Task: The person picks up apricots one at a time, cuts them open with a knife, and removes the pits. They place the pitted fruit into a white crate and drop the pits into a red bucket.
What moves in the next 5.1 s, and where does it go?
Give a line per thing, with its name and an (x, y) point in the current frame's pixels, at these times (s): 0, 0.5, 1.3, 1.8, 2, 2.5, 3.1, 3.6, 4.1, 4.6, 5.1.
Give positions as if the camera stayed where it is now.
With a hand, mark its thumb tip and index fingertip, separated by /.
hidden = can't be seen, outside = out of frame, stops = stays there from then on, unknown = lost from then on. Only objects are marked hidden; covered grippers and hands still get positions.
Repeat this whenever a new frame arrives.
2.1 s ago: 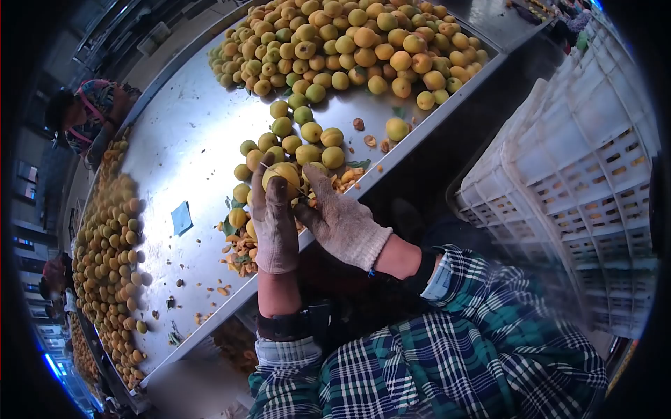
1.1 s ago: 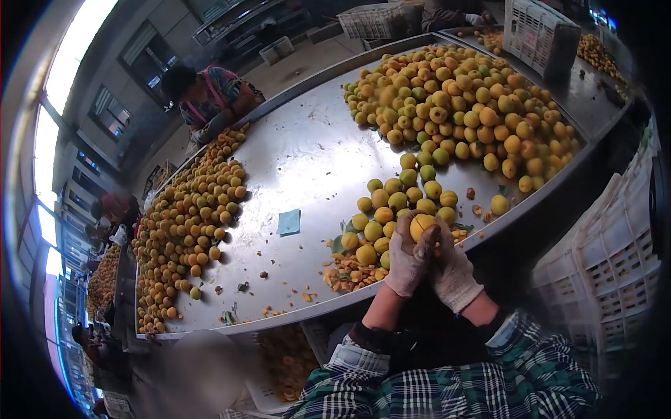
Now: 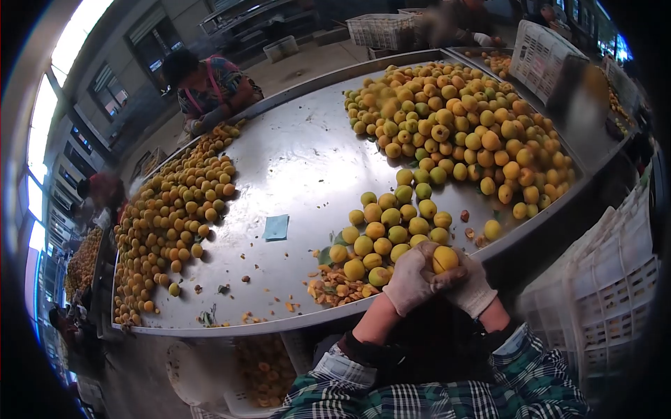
red-handled pitting knife: hidden hidden hidden (518, 238) (522, 243) (524, 249) (522, 251) (512, 251) (508, 253) (501, 257) (503, 263)
yellow apricot: (445, 260) (447, 266) (419, 248) (449, 268) (452, 281) (452, 279) (454, 284) (464, 294) (461, 301) (460, 308) (467, 311)
left hand: (459, 272)/(448, 255) (463, 288)/(449, 259) (414, 234)/(427, 231) (454, 256)/(452, 246) (447, 246)/(461, 265) (448, 247)/(457, 264) (456, 290)/(465, 258) (474, 284)/(468, 284) (473, 277)/(476, 297) (463, 289)/(468, 288) (469, 312)/(477, 304)
right hand: (429, 277)/(443, 254) (431, 292)/(436, 266) (445, 242)/(449, 245) (529, 213)/(511, 217) (532, 216)/(513, 220) (526, 227)/(511, 224) (528, 233)/(502, 238) (512, 233)/(492, 241) (523, 222)/(505, 239) (476, 263)/(482, 249) (484, 268)/(485, 257)

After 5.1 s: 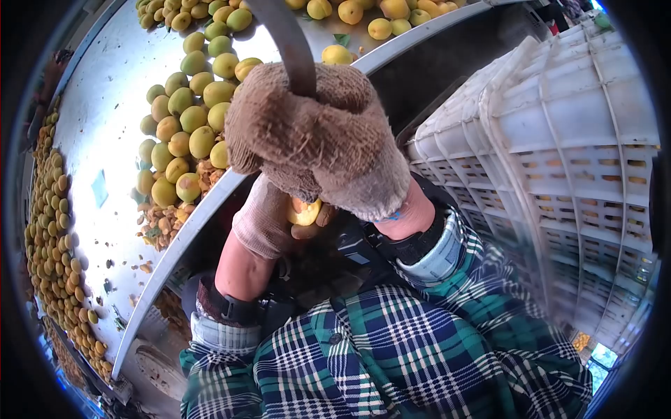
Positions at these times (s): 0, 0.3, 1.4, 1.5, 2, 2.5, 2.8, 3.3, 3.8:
red-handled pitting knife: (304, 110) (342, 91) (247, 129) (244, 132) (319, 94) (396, 68) (395, 67) (361, 83) (348, 68)
yellow apricot: (304, 209) (300, 189) (209, 162) (209, 161) (187, 151) (193, 138) (207, 88) (124, 185) hidden
left hand: (306, 214)/(324, 189) (317, 183)/(305, 135) (171, 152)/(209, 123) (180, 147)/(212, 124) (152, 135)/(186, 121) (180, 102)/(204, 102) (217, 48)/(228, 52) (132, 145)/(138, 149) (178, 179)/(188, 151)
right hand: (248, 142)/(231, 117) (329, 50)/(306, 88) (215, 153)/(227, 157) (221, 150)/(220, 165) (224, 132)/(240, 128) (419, 19)/(408, 27) (414, 28)/(409, 36) (367, 31)/(362, 44) (348, 20)/(332, 25)

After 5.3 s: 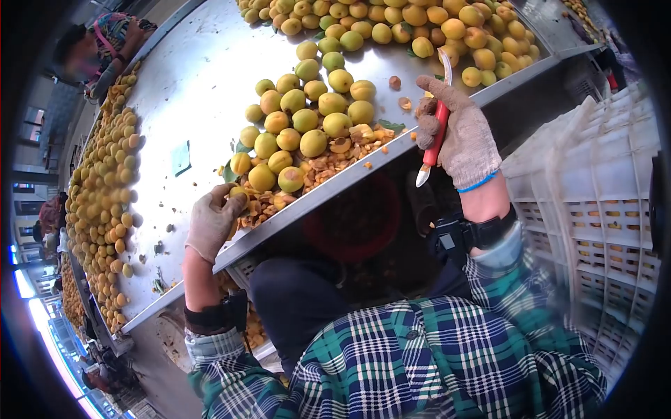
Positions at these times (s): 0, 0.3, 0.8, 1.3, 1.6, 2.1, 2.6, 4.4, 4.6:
red-handled pitting knife: (439, 119) (452, 112) (464, 113) (466, 113) (464, 109) (463, 119) (466, 116) (449, 133) (470, 131)
yellow apricot: hidden (227, 228) (223, 217) (256, 31) hidden hidden hidden hidden hidden
left hand: (240, 195)/(237, 187) (239, 197)/(239, 188) (236, 184)/(236, 181) (293, 14)/(286, 15) (353, 40)/(332, 37) (367, 46)/(342, 40) (358, 44)/(334, 52) (230, 338)/(231, 336) (193, 286)/(195, 283)
right hand: (434, 82)/(422, 86) (455, 79)/(451, 85) (466, 80)/(463, 91) (470, 78)/(456, 81) (464, 78)/(449, 81) (458, 82)/(445, 92) (464, 84)/(447, 86) (447, 108)/(447, 118) (471, 101)/(469, 106)

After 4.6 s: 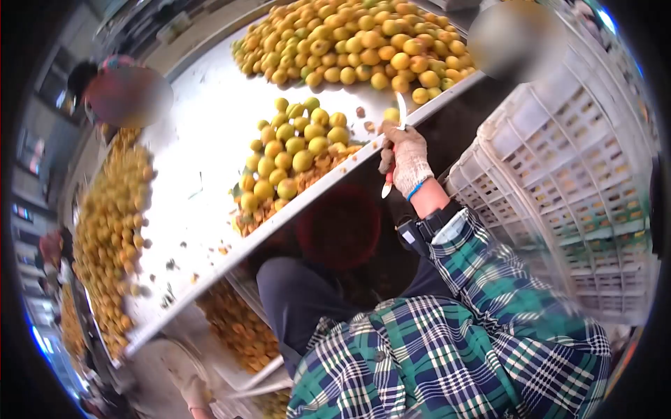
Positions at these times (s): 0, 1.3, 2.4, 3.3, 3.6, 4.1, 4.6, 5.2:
red-handled pitting knife: (394, 149) (399, 138) (400, 139) (398, 142) (401, 141) (391, 157) (384, 165) (378, 168)
yellow apricot: hidden hidden hidden hidden hidden (182, 286) (212, 371) (194, 308)
green apricot: (311, 105) hidden hidden hidden hidden (171, 245) (196, 359) hidden
yellow-green apricot: (320, 117) (312, 101) (310, 104) hidden hidden (186, 262) (209, 361) hidden
left hand: (196, 377)/(197, 374) (328, 90)/(304, 100) (318, 102)/(302, 104) (315, 96)/(306, 87) (311, 90)/(298, 87) (170, 246)/(171, 251) (189, 356)/(198, 358) (200, 380)/(204, 376)
right hand: (386, 124)/(386, 128) (394, 123)/(382, 124) (392, 123)/(382, 126) (392, 128)/(380, 129) (395, 125)/(384, 127) (385, 130)/(374, 132) (373, 139)/(376, 144) (377, 140)/(377, 147)

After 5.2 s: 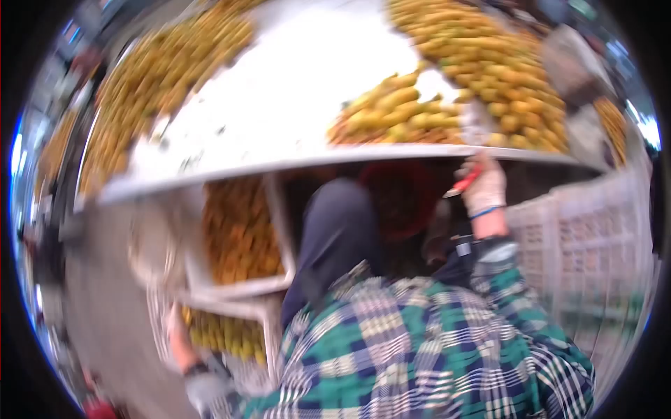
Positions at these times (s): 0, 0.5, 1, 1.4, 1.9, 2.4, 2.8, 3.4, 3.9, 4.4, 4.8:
red-handled pitting knife: (473, 174) (538, 172) (529, 118) (520, 110) (528, 126) (521, 133) (516, 138) (510, 130) (495, 140) (501, 145) (505, 143)
yellow apricot: (220, 217) (300, 85) hidden hidden hidden (345, 86) (317, 123) hidden hidden hidden hidden
small green apricot: hidden (418, 69) (418, 69) (438, 64) (405, 73) (362, 86) (321, 102) (233, 187) (177, 258) hidden hidden
left hand: (173, 298)/(179, 297) (313, 71)/(331, 63) (425, 64)/(419, 51) (443, 72)/(442, 65) (463, 72)/(460, 73) (366, 75)/(361, 68) (334, 105)/(326, 97) (366, 125)/(351, 106) (191, 260)/(181, 255) (172, 261)/(174, 266) (215, 190)/(205, 191)
right hand: (483, 148)/(480, 154) (540, 156)/(536, 152) (529, 107)/(522, 105) (521, 98)/(513, 98) (529, 112)/(523, 114) (523, 117)/(519, 121) (518, 121)/(513, 123) (511, 113)/(505, 115) (497, 119)/(491, 119) (503, 129)/(500, 134) (507, 127)/(503, 132)

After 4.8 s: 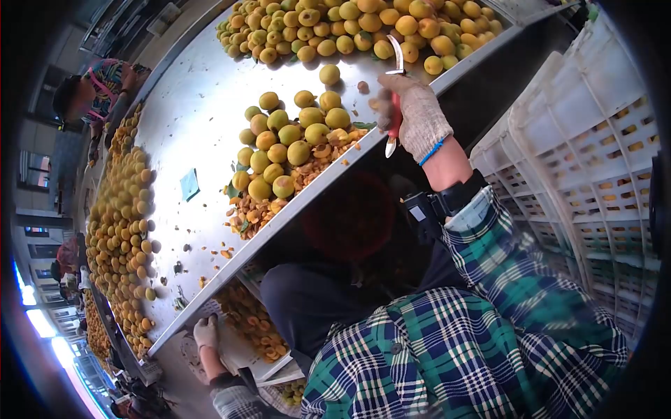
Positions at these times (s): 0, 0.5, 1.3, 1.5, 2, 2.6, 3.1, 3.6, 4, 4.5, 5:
red-handled pitting knife: (396, 97) (404, 96) (400, 92) (402, 92) (418, 95) (398, 95) (405, 101) (407, 118) (423, 127) (410, 107) (374, 69)
yellow-green apricot: (329, 102) (329, 102) (329, 102) (329, 102) (306, 98) (290, 109) (272, 121) (256, 406) hidden hidden hidden
left hand: (211, 316)/(207, 319) (195, 287)/(200, 285) (329, 91)/(307, 84) (347, 108)/(315, 106) (320, 97)/(308, 100) (337, 105)/(325, 91) (283, 139)/(264, 112) (262, 403)/(252, 400) (205, 389)/(206, 386) (191, 268)/(189, 245) (293, 155)/(287, 127)
right hand: (381, 77)/(383, 85) (393, 74)/(391, 80) (393, 70)/(385, 78) (393, 71)/(385, 78) (408, 71)/(402, 85) (391, 73)/(385, 80) (393, 72)/(386, 79) (387, 89)/(393, 99) (412, 96)/(412, 107) (410, 70)/(402, 81) (361, 44)/(362, 54)

